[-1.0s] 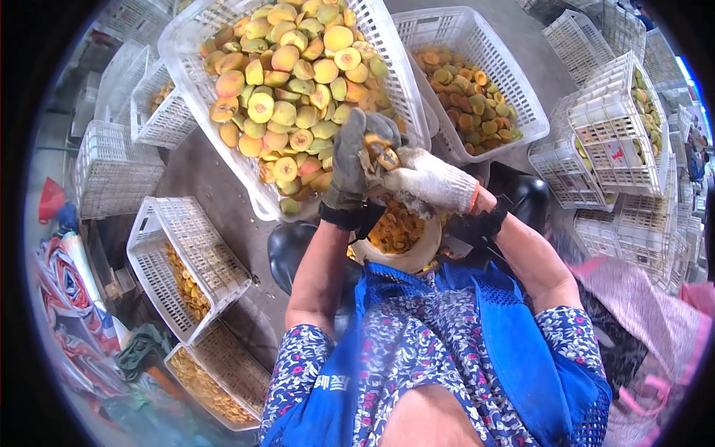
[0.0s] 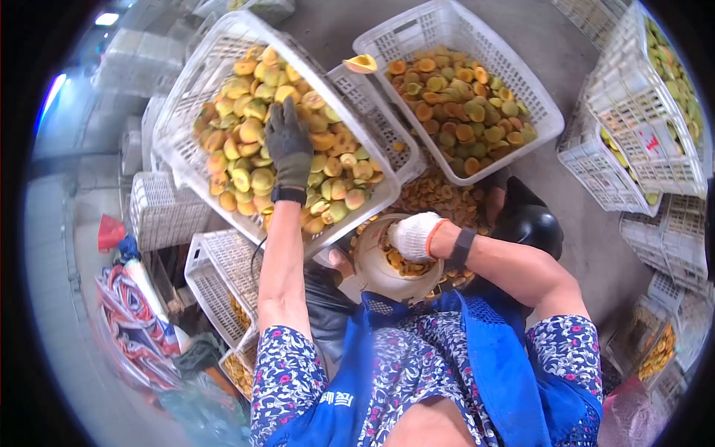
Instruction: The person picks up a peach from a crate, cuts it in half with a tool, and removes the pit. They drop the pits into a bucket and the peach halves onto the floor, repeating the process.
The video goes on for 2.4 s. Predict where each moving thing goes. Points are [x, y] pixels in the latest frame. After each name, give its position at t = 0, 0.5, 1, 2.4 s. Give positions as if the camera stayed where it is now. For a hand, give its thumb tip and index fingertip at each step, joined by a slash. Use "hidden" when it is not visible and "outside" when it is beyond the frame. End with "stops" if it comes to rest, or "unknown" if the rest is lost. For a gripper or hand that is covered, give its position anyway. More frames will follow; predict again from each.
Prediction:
small metal pitting knife: [366, 232] [384, 236] [384, 226] [362, 181]
left hand: [302, 123]/[288, 99] [321, 136]/[311, 113] [302, 106]/[282, 88] [339, 164]/[352, 148]
right hand: [403, 246]/[403, 243] [402, 246]/[400, 239] [398, 235]/[400, 230] [373, 198]/[371, 191]

